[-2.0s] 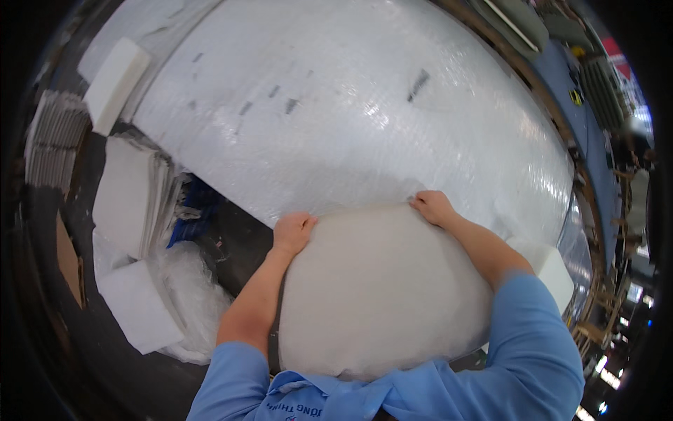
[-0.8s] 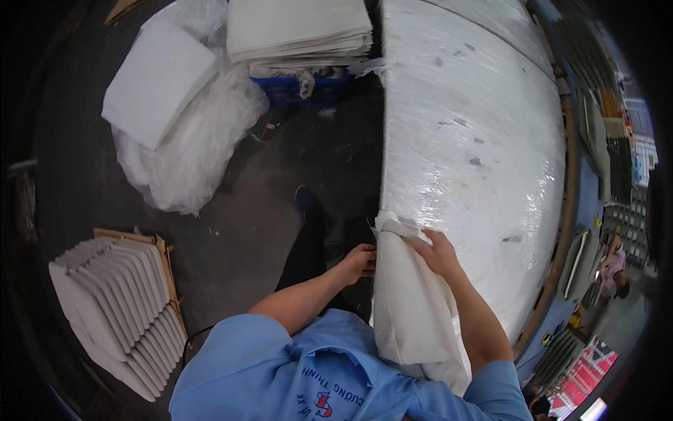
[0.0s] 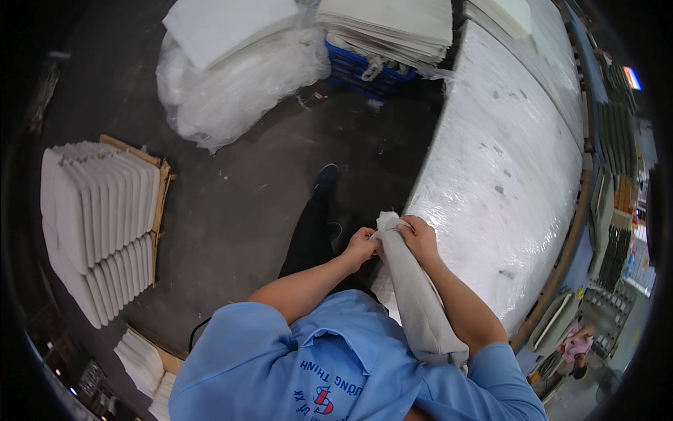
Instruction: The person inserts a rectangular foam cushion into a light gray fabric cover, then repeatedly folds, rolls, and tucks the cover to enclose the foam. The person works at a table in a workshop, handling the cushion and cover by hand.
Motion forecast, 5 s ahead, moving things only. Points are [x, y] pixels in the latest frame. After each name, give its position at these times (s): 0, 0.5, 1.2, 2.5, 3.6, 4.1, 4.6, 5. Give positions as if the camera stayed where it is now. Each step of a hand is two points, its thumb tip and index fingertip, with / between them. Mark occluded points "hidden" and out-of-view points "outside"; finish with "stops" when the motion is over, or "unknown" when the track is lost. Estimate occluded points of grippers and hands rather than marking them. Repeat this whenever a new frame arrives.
foam cushion in light gray fabric cover: [419, 295] [426, 289] [407, 300] [402, 307] [400, 324] [490, 315] [455, 234] [459, 239]
left hand: [381, 243]/[378, 233] [382, 229]/[385, 230] [359, 212]/[368, 225] [391, 233]/[384, 235] [268, 169]/[268, 168] [308, 157]/[313, 150] [417, 245]/[450, 201] [429, 236]/[444, 188]
right hand: [400, 225]/[402, 221] [390, 208]/[399, 217] [369, 209]/[377, 215] [385, 199]/[391, 202] [422, 369]/[419, 360] [513, 350]/[539, 336] [482, 296]/[490, 259] [436, 190]/[428, 169]

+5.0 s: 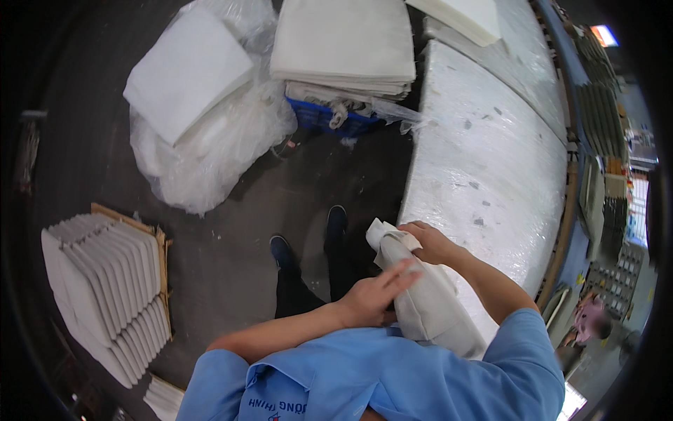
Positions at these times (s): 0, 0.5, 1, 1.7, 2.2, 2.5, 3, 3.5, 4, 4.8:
foam cushion in light gray fabric cover: [431, 300] [426, 298] [423, 305] [412, 316] [412, 311] [415, 310] [398, 323] [383, 331] [388, 328] [378, 334]
left hand: [400, 308]/[410, 267] [382, 262]/[381, 260] [372, 269]/[375, 265] [351, 251]/[360, 259] [362, 253]/[382, 258] [372, 256]/[384, 256] [371, 253]/[382, 258] [374, 252]/[380, 250] [377, 253]/[372, 236] [415, 269]/[409, 264]
right hand: [410, 248]/[401, 229] [392, 230]/[395, 235] [387, 237]/[388, 245] [360, 246]/[366, 248] [363, 238]/[371, 239] [368, 240]/[374, 241] [367, 240]/[369, 241] [357, 231]/[364, 235] [418, 264]/[420, 256] [427, 290]/[429, 287]

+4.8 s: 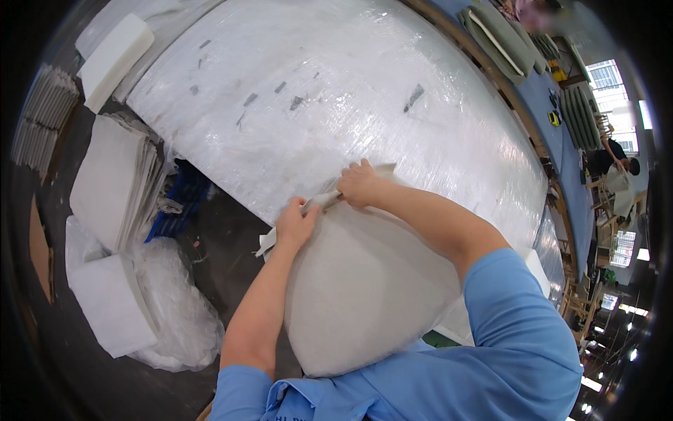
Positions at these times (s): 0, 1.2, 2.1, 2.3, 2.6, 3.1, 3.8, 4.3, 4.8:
foam cushion in light gray fabric cover: [363, 279] [356, 275] [347, 262] [348, 265] [350, 262] [351, 270] [371, 247] [390, 199] [355, 201]
left hand: [310, 204]/[305, 207] [303, 197]/[293, 204] [283, 202]/[276, 210] [281, 202]/[275, 213] [281, 199]/[275, 210] [280, 200]/[273, 209] [231, 279]/[266, 267] [310, 261]/[273, 218] [297, 246]/[255, 213]
right hand: [346, 198]/[348, 192] [334, 182]/[339, 186] [350, 162]/[358, 168] [348, 164]/[355, 172] [347, 160]/[355, 169] [345, 163]/[351, 168] [465, 180]/[453, 185] [310, 219]/[323, 195] [410, 116]/[419, 137]

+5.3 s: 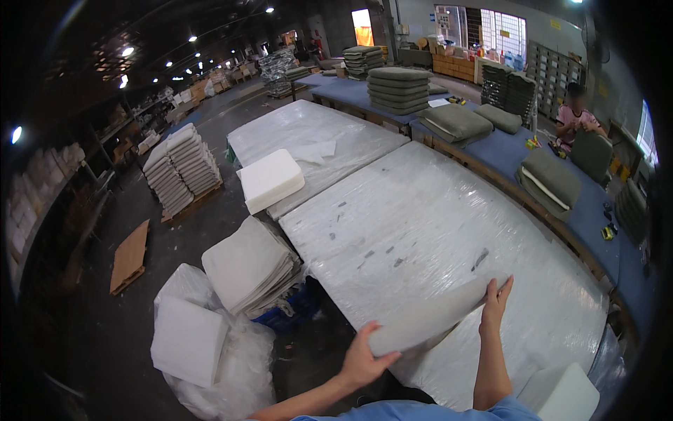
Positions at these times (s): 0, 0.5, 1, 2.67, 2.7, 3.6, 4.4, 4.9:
foam cushion in light gray fabric cover: [433, 318] [461, 364] [462, 352] [408, 394] [409, 395] [412, 399] [408, 392] [411, 391]
left hand: [399, 354]/[380, 323] [431, 412]/[443, 393] [345, 394]/[344, 383] [410, 332]/[403, 331] [411, 334]/[404, 332] [413, 328]/[407, 330] [394, 329]/[386, 331] [391, 326]/[380, 330]
right hand: [494, 280]/[510, 274] [499, 364]/[521, 341] [500, 337]/[513, 313] [426, 343]/[431, 345] [425, 342]/[430, 345] [421, 327]/[423, 333] [438, 333]/[442, 336] [443, 325]/[446, 332]

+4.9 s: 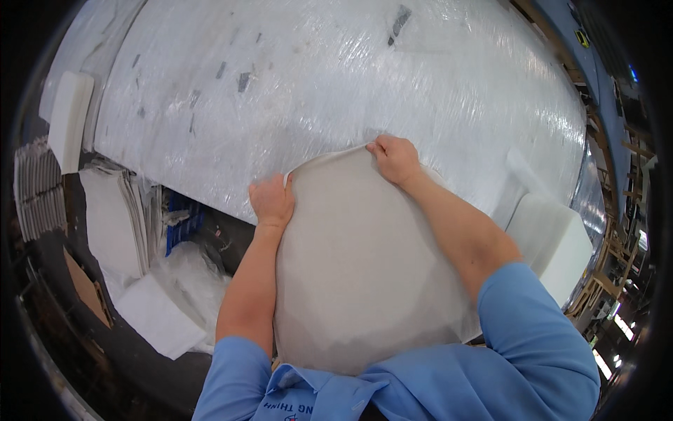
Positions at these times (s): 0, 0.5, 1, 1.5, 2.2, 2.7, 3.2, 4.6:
foam cushion in light gray fabric cover: [366, 263] [364, 262] [365, 257] [378, 270] [380, 262] [376, 253] [355, 235] [477, 265]
left hand: [289, 173]/[280, 185] [277, 185]/[269, 195] [274, 181]/[268, 189] [302, 289]/[281, 261] [288, 215]/[271, 228] [282, 248]/[300, 244] [361, 362]/[302, 291] [506, 59]/outside
right hand: [369, 142]/[379, 150] [392, 146]/[398, 145] [387, 139]/[392, 141] [446, 236]/[465, 192] [410, 170]/[432, 183] [424, 164]/[437, 174] [416, 188]/[408, 177] [493, 350]/[488, 293]

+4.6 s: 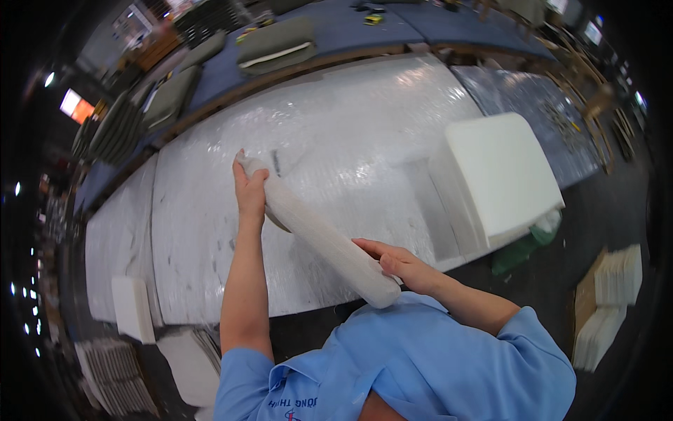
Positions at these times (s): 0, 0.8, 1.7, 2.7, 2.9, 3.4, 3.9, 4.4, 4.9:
foam cushion in light gray fabric cover: [321, 237] [334, 236] [328, 237] [266, 206] [261, 191] [264, 168] [279, 183] [257, 176] [257, 182]
left hand: [263, 171]/[244, 150] [362, 287]/[379, 252] [347, 265]/[354, 226] [276, 233]/[246, 193] [262, 210]/[247, 181] [265, 190]/[276, 170] [271, 201]/[278, 189] [280, 202]/[233, 179] [278, 212]/[264, 194]
right hand: [374, 262]/[356, 242] [369, 293]/[371, 271] [368, 303]/[393, 258] [273, 242]/[249, 182] [261, 221]/[244, 177] [261, 168]/[268, 162] [236, 178]/[264, 178] [258, 150]/[237, 153] [233, 172]/[248, 166]

